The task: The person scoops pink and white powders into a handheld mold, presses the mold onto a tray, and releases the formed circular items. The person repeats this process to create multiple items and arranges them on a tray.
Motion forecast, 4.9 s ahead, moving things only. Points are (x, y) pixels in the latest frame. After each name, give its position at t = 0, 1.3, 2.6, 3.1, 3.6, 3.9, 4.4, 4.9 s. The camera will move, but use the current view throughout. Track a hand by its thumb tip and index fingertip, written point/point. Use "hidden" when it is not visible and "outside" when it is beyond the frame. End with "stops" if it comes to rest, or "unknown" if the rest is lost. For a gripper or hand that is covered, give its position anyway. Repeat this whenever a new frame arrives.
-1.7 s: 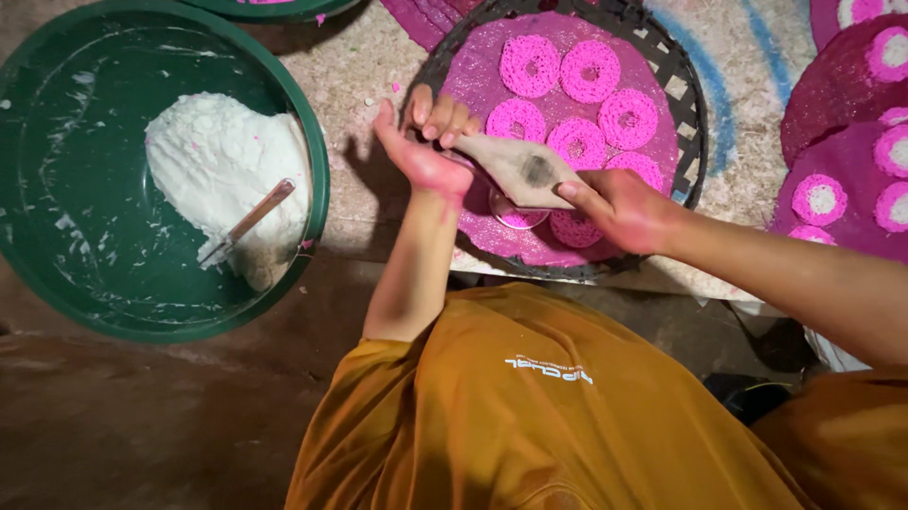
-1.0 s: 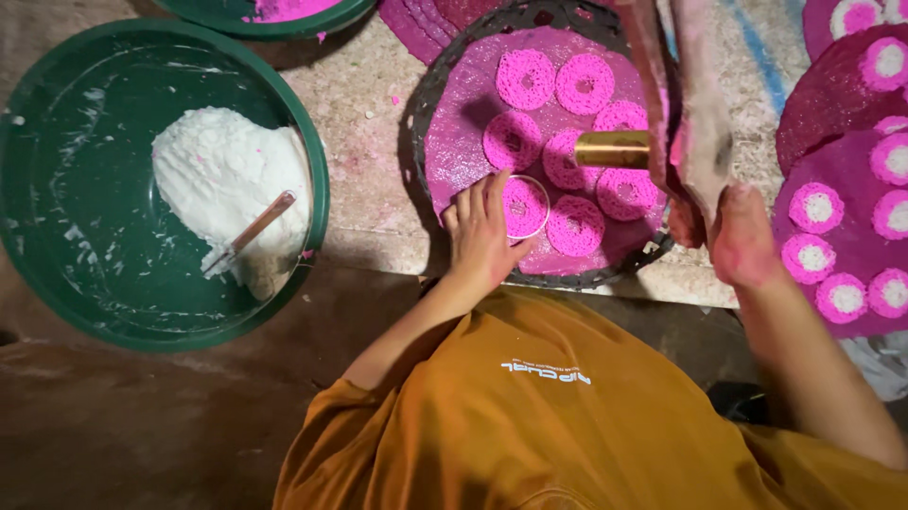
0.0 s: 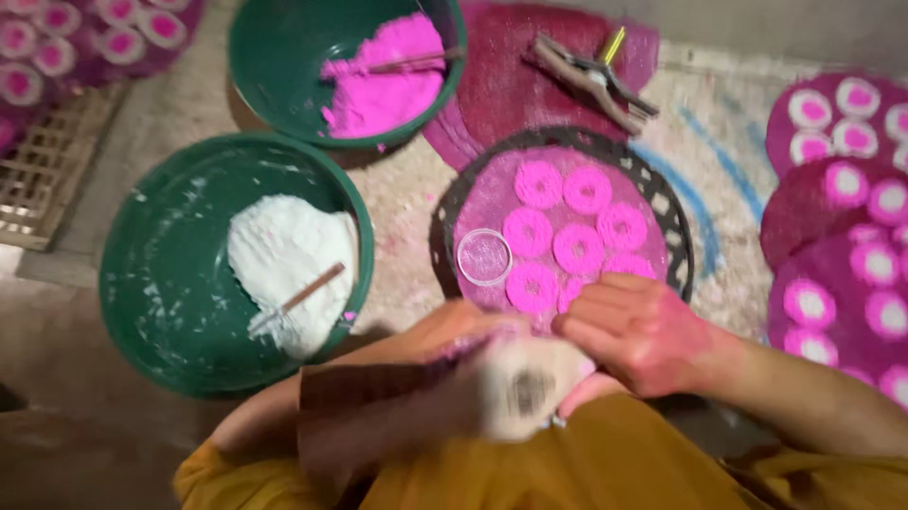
wooden pink-dough press with wide brass tube: (511, 385) (198, 35) (199, 28) (232, 90) (213, 157) (259, 178) (244, 189) (192, 139)
wooden-handled pink-dough spatula: (409, 64) (351, 56) (313, 100) (362, 43) (337, 119) (359, 151) (361, 163) (263, 172)
left hand: (503, 393)/(523, 359) (245, 80)/(250, 79) (240, 57)/(241, 58) (266, 111)/(225, 51) (262, 181)/(248, 147) (298, 196)/(270, 142) (282, 194)/(245, 141) (223, 140)/(169, 103)
right hand: (572, 402)/(574, 331) (349, 57)/(368, 47) (332, 115)/(316, 103) (364, 51)/(345, 47) (364, 127)/(327, 123) (299, 186)/(291, 177) (294, 196)/(282, 182) (277, 186)/(234, 141)

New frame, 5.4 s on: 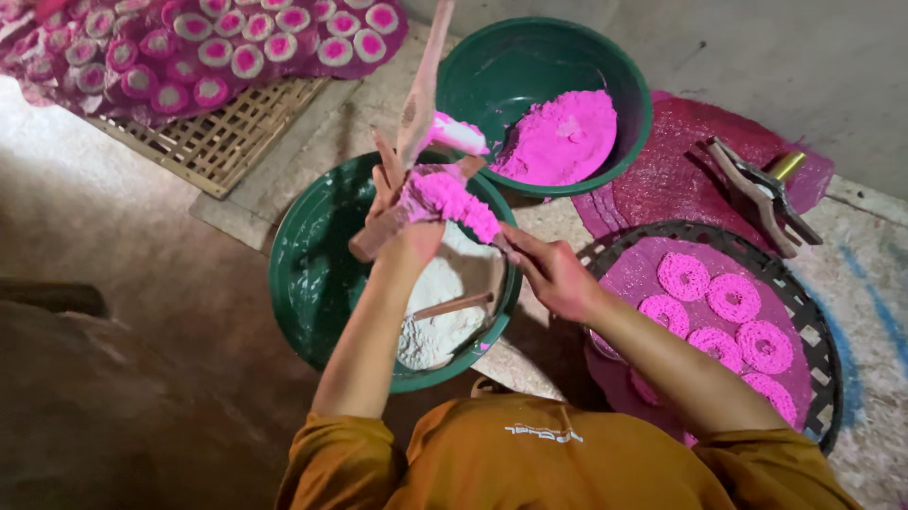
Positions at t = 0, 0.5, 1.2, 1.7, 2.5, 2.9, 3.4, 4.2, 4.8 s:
wooden pink-dough press with wide brass tube: (418, 173) (468, 190) (667, 393) (853, 331) (713, 311) (722, 293) (704, 313) (890, 189) (715, 202)
white plastic ring mold: (603, 344) (603, 344) (603, 344) (603, 344) (603, 344) (603, 344) (603, 344) (626, 323) (549, 361)
wooden-handled pink-dough spatula: (506, 245) (578, 129) (646, 149) stops
left hand: (445, 188)/(416, 146) (466, 244)/(476, 226) (662, 423)/(667, 400) (692, 288)/(786, 222) (579, 245)/(600, 247) (599, 218)/(619, 228) (588, 244)/(606, 249) (640, 358)/(616, 293) (566, 382)/(536, 331)
right hand: (512, 252)/(500, 219) (571, 125)/(575, 80) (684, 425)/(693, 399) (871, 408)/(764, 418) (737, 357)/(721, 396) (735, 345)/(726, 364) (732, 361)/(732, 393) (816, 235)/(809, 237) (727, 155)/(788, 128)

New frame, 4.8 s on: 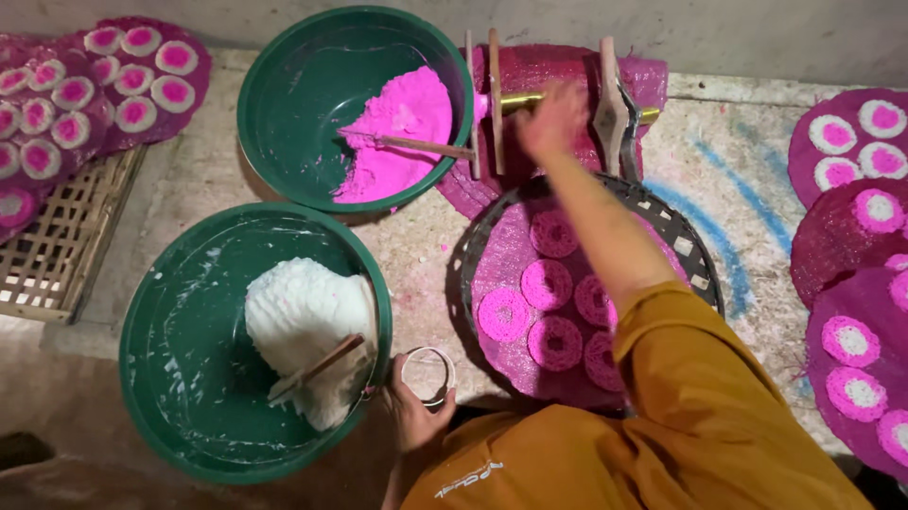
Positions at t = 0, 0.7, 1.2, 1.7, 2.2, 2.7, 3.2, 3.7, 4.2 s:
wooden white-dough press with narrow brass tube: (617, 116) (619, 92) (523, 285) (509, 291) (568, 271) (555, 263) (566, 316) (563, 310) (603, 295)
white plastic ring mold: (427, 375) (422, 362) (419, 354) stops
left hand: (449, 388)/(399, 355) (471, 313)/(428, 277) (400, 227)/(435, 243) (390, 236)/(421, 255) (462, 203)/(485, 223) (463, 194)/(485, 216) (468, 247)/(486, 267) (462, 240)/(490, 260) (534, 341)/(521, 295)
right hand: (520, 114)/(557, 73) (634, 124)/(634, 132) (572, 287)/(579, 312) (545, 303)/(557, 317) (616, 277)/(635, 309) (593, 275)/(605, 290) (609, 325)/(627, 348) (607, 324)/(622, 342) (644, 325)/(640, 345)

